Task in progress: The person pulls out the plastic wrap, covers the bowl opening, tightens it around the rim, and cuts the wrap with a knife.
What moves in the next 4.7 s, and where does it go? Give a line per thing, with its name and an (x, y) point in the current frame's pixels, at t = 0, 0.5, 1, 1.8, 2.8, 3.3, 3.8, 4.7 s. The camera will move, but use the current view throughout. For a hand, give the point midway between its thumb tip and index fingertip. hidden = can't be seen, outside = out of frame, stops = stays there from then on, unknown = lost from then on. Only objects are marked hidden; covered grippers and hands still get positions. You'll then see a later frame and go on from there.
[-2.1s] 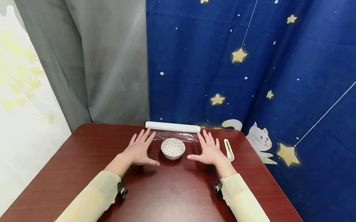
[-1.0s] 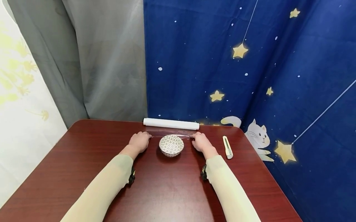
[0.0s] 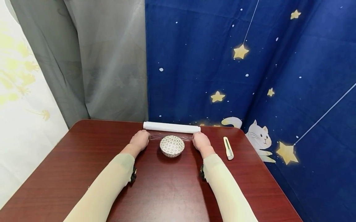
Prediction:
left hand: (145, 139) (145, 138) (147, 135) (147, 135) (147, 120) (147, 115) (146, 111) (146, 105)
right hand: (192, 141) (191, 139) (191, 139) (189, 138) (194, 122) (195, 118) (196, 116) (199, 110)

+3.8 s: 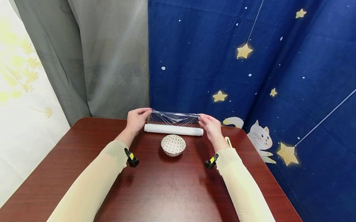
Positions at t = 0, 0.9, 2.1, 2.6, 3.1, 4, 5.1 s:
left hand: (148, 110) (147, 104) (144, 122) (142, 135) (141, 151) (143, 160) (148, 155)
right hand: (198, 115) (201, 110) (205, 126) (205, 139) (201, 156) (193, 164) (187, 157)

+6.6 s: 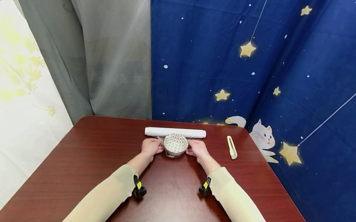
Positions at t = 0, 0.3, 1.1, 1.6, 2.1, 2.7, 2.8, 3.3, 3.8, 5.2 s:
left hand: (158, 141) (158, 141) (164, 147) (167, 147) (162, 146) (161, 142) (160, 143) (161, 143) (166, 148) (169, 151)
right hand: (183, 142) (185, 142) (175, 149) (177, 148) (175, 150) (183, 143) (183, 144) (184, 145) (183, 147) (192, 133)

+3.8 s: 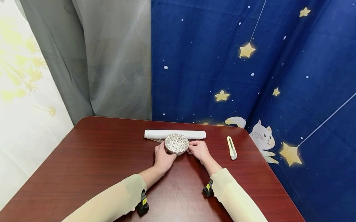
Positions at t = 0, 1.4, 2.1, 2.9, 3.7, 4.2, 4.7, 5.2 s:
white roll of plastic wrap: (175, 133) (177, 134) (184, 135) (185, 135) (191, 144) stops
small patterned bowl: (177, 144) (175, 147) (175, 144) (175, 142) (171, 140) stops
left hand: (167, 148) (169, 151) (164, 149) (170, 144) (164, 142) (162, 139) (165, 140) (165, 141)
right hand: (184, 147) (192, 133) (198, 141) (197, 145) (194, 156) (190, 159) (191, 160) (192, 150)

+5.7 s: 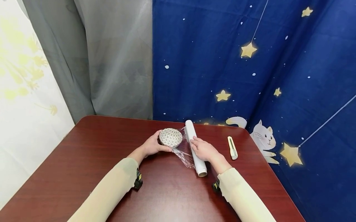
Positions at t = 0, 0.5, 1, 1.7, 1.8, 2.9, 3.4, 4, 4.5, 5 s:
white roll of plastic wrap: (195, 146) (199, 146) (201, 146) (205, 146) (205, 146) (213, 147) stops
right hand: (187, 143) (194, 142) (196, 144) (198, 145) (200, 144) (210, 144) (213, 147) (215, 148) (221, 144) (231, 150)

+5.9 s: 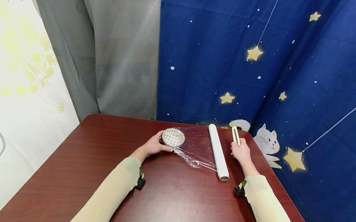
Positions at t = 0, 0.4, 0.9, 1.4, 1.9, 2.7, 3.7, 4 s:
left hand: (167, 141) (168, 140) (167, 141) (168, 140) (168, 140) (168, 140) (166, 140) (165, 133)
right hand: (233, 143) (233, 141) (234, 138) (234, 135) (234, 135) (232, 135) (229, 137) (228, 139)

